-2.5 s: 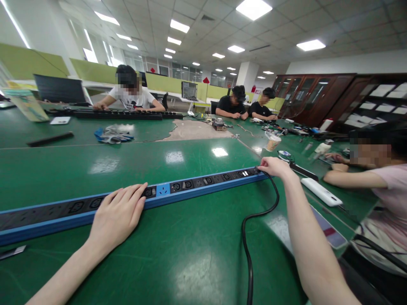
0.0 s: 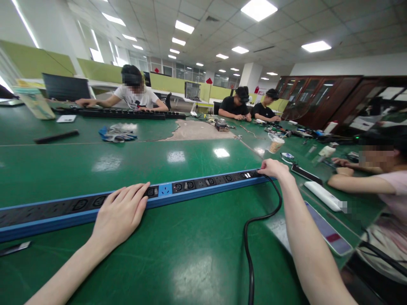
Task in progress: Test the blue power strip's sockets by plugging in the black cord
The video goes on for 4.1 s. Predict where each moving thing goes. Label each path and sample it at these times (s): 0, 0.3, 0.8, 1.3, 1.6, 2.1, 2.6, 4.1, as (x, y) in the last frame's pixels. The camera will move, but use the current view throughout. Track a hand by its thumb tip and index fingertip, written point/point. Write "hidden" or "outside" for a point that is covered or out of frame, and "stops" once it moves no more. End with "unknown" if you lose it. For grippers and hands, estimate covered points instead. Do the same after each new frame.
black power cord with plug: (252, 220) (252, 221) (252, 220) (256, 216) (275, 222) (275, 222) (272, 224) (270, 224)
right hand: (259, 172)/(263, 170) (259, 172)/(263, 170) (259, 170)/(262, 171) (272, 162)/(277, 165) (275, 165)/(279, 164) (267, 170)/(270, 168) (264, 171)/(269, 170) (264, 172)/(270, 169)

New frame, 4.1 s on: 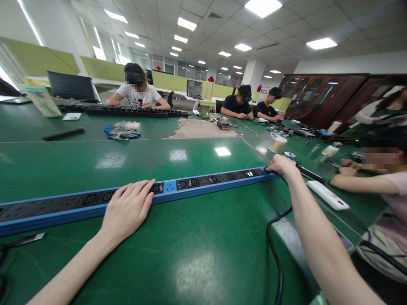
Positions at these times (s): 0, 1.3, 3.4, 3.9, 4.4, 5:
black power cord with plug: (272, 221) hidden hidden (239, 218) (258, 210) (263, 216)
left hand: (153, 197)/(157, 180) (164, 202)/(169, 182) (164, 203)/(174, 185) stops

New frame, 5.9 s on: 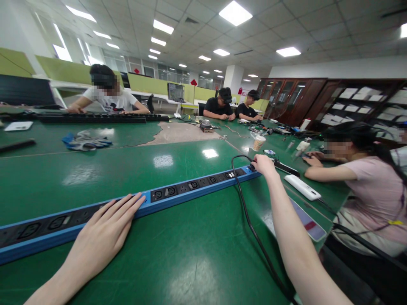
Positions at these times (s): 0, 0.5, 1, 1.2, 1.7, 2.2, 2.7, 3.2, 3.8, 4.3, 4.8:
black power cord with plug: (246, 216) (249, 213) (252, 213) (253, 214) (254, 211) (254, 214) (251, 217) (252, 214) stops

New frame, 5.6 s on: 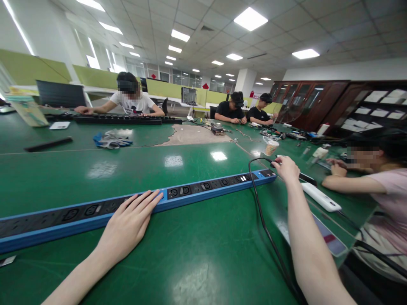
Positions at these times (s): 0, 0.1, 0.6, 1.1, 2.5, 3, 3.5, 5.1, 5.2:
black power cord with plug: (261, 217) (263, 218) (264, 218) (267, 218) hidden hidden (266, 210) (266, 206) (264, 206)

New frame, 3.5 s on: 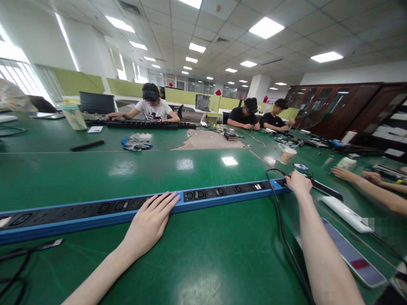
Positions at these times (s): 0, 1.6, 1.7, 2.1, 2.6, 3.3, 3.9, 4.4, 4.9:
black power cord with plug: (282, 223) (282, 218) (280, 218) (256, 219) (187, 246) (147, 301) (105, 264) (70, 291) (68, 291)
left hand: (167, 213)/(181, 197) (166, 213)/(181, 196) (166, 213)/(182, 196) (167, 213)/(180, 196) (175, 211)/(187, 192) (161, 251)/(170, 231) (12, 211)/(28, 206) (2, 215)/(27, 207) (1, 215)/(25, 208)
right hand: (285, 176)/(290, 178) (289, 167)/(293, 168) (288, 166)/(291, 167) (269, 157)/(272, 153) (217, 180)/(212, 169) (157, 197)/(161, 187) (19, 142)/(47, 143) (0, 212)/(20, 213) (2, 212)/(24, 209)

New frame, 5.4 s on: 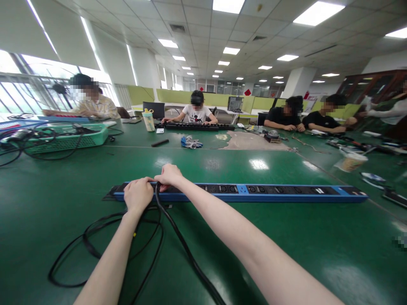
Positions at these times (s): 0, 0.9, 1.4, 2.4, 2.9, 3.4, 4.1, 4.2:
black power cord with plug: (181, 238) (177, 242) (173, 244) (168, 247) (166, 249) (171, 247) (200, 231) (200, 231)
right hand: (155, 180)/(161, 180) (153, 181)/(160, 179) (152, 184)/(157, 180) (154, 183)/(160, 181) (154, 181)/(158, 180) (155, 181)/(158, 180) (190, 163)/(192, 163) (185, 165)/(187, 165)

